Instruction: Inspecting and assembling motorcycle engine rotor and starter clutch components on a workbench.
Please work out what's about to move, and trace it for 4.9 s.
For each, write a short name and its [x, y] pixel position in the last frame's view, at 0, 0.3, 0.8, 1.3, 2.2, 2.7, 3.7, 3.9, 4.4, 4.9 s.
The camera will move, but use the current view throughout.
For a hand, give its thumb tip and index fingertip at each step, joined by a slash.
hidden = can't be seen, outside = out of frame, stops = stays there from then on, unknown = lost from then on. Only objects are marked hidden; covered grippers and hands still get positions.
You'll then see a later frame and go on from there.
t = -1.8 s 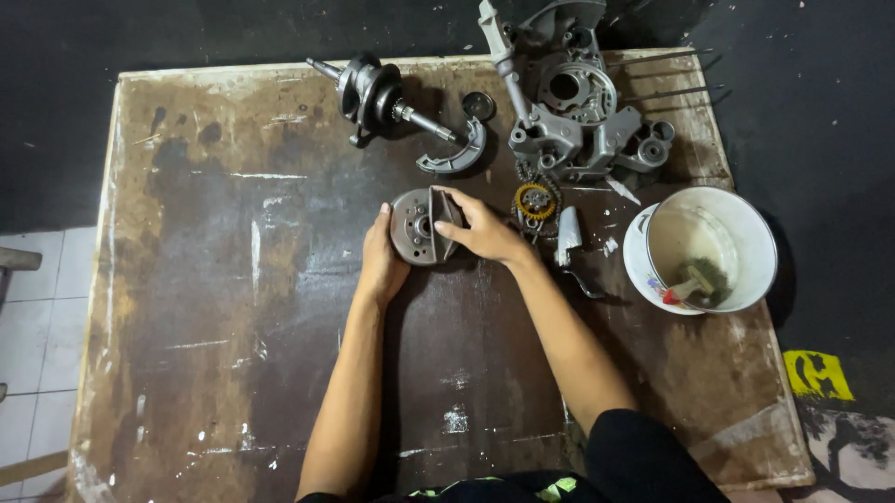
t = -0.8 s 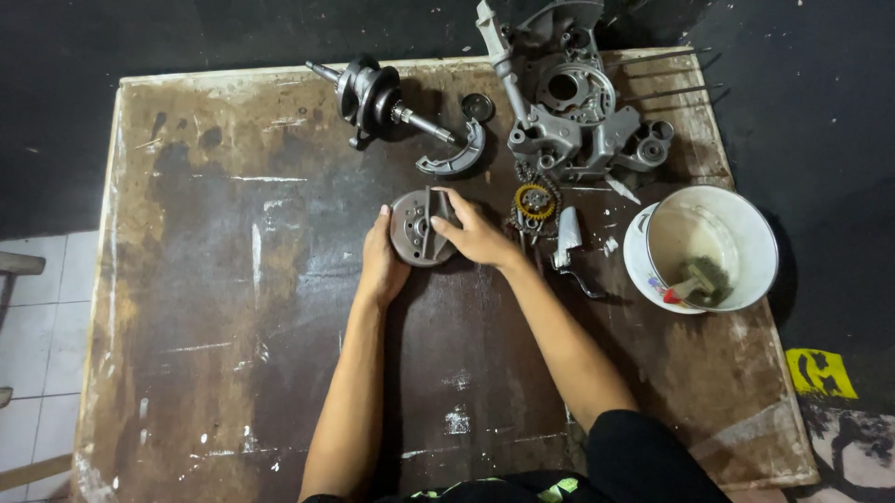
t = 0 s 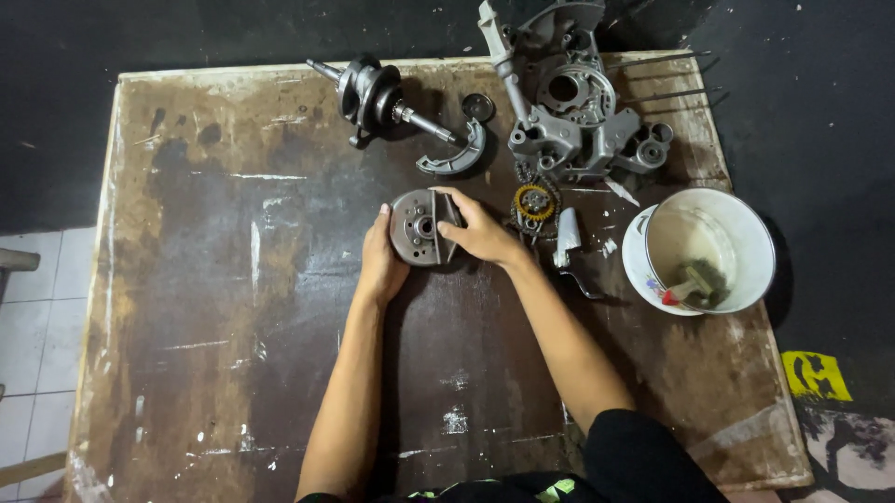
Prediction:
folded dark sandpaper piece: [445, 225] [439, 223] [437, 224] [447, 220] [424, 219] [440, 220] [433, 215] [442, 225] [448, 218] [450, 221]

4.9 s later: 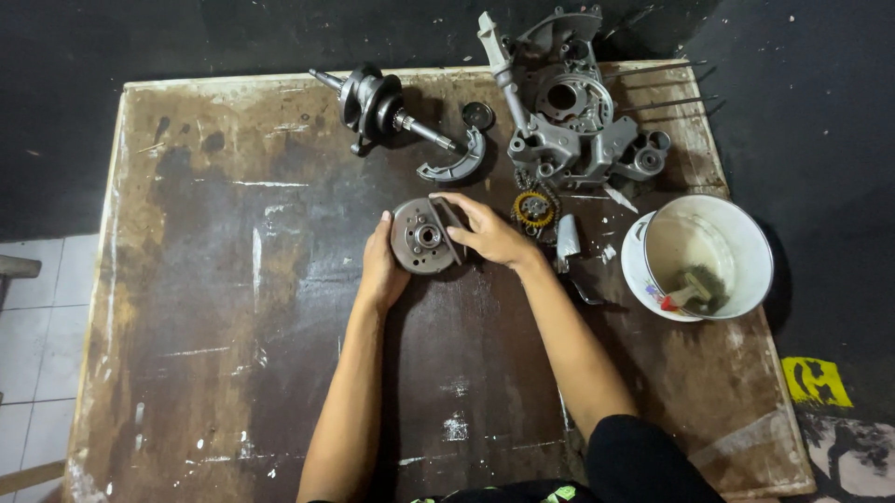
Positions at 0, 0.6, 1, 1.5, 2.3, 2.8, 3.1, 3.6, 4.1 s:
folded dark sandpaper piece: [450, 228] [440, 214] [448, 224] [449, 227] [441, 213] [453, 234] [453, 234] [438, 212] [436, 219]
right hand: [442, 233]/[432, 196] [438, 225]/[431, 199] [442, 228]/[434, 197] [439, 232]/[431, 202] [436, 224]/[430, 199] [442, 234]/[431, 204] [440, 230]/[431, 202] [437, 217]/[449, 208] [443, 230]/[452, 221]

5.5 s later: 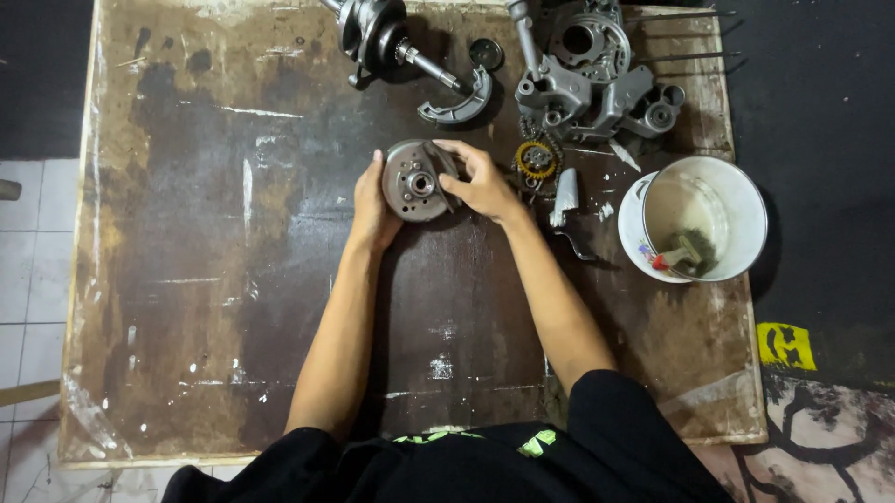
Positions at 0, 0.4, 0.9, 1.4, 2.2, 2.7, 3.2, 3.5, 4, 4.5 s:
right hand: [435, 183]/[430, 145] [436, 176]/[435, 158] [434, 175]/[430, 164] [435, 178]/[430, 160] [430, 171]/[429, 161] [430, 160]/[428, 162] [432, 174]/[428, 161] [430, 174]/[426, 161] [432, 174]/[430, 163] [440, 171]/[432, 165]

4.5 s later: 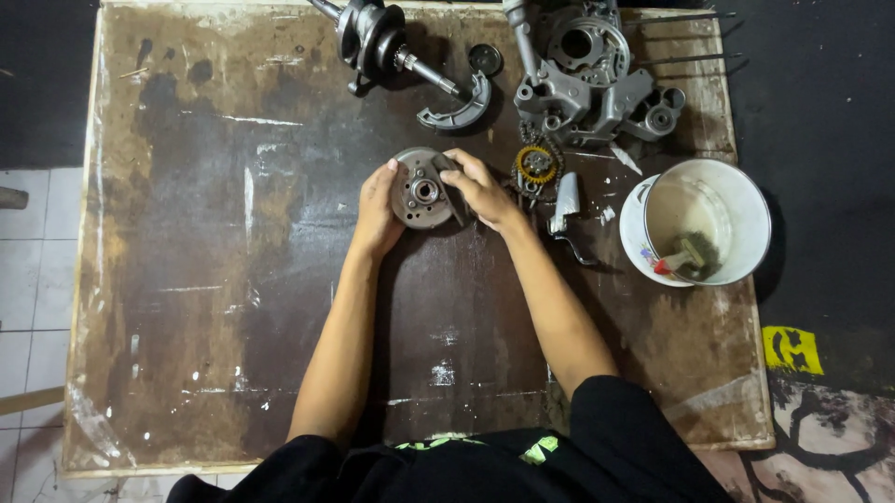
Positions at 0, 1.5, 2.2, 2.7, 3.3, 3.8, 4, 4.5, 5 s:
folded dark sandpaper piece: [450, 186] [424, 172] [435, 165] [442, 182] [427, 168] [427, 167] [423, 168] [428, 172] [429, 159]
right hand: [442, 176]/[434, 170] [438, 186]/[439, 143] [432, 181]/[428, 164] [436, 182]/[431, 163] [432, 174]/[429, 162] [433, 170]/[438, 164] [437, 176]/[437, 171] [440, 185]/[433, 146] [433, 181]/[428, 160]

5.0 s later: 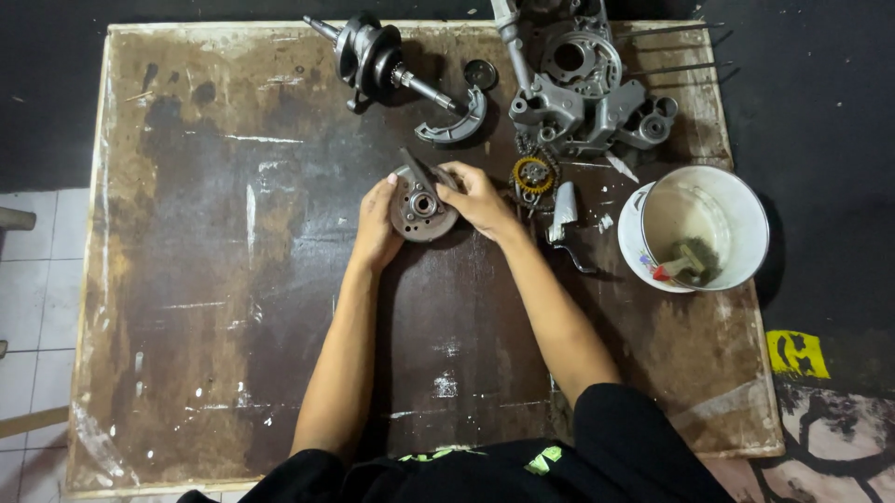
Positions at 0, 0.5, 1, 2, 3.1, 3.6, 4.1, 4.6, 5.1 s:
folded dark sandpaper piece: [427, 173] [437, 180] [431, 178] [434, 183] [444, 192] [429, 179] [448, 198] [446, 177] [448, 179]
right hand: [431, 195]/[426, 174] [429, 195]/[423, 174] [433, 191]/[429, 174] [435, 192]/[429, 172] [435, 193]/[430, 172] [431, 187]/[432, 174] [432, 190]/[431, 171] [428, 186]/[436, 156] [442, 195]/[435, 168]

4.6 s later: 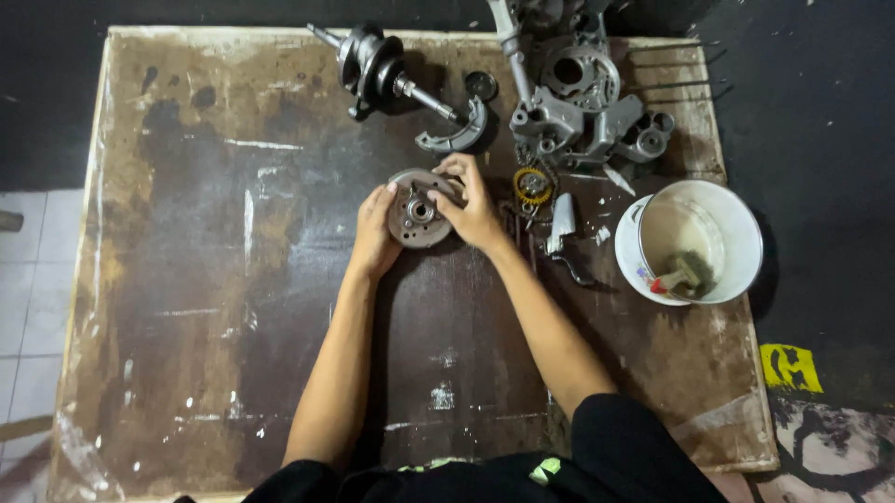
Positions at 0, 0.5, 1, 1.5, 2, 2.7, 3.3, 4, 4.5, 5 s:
round metal flywheel rotor: [420, 208] [423, 200] [426, 194] stops
folded dark sandpaper piece: [445, 190] [447, 192] [451, 196] [446, 188] [433, 169] [436, 162] [443, 186] [443, 173] [445, 179] [434, 160]
left hand: [391, 186]/[406, 185] [399, 179]/[412, 174] [403, 172]/[419, 169] [400, 171]/[417, 167] [402, 173]/[419, 165] [410, 174]/[425, 168] stops
right hand: [428, 199]/[435, 169] [441, 208]/[434, 181] [447, 225]/[450, 191] [434, 236]/[444, 187] [428, 239]/[439, 176] [429, 240]/[442, 172] [425, 242]/[440, 181] [447, 204]/[445, 178] [436, 224]/[448, 181] [429, 240]/[438, 175]

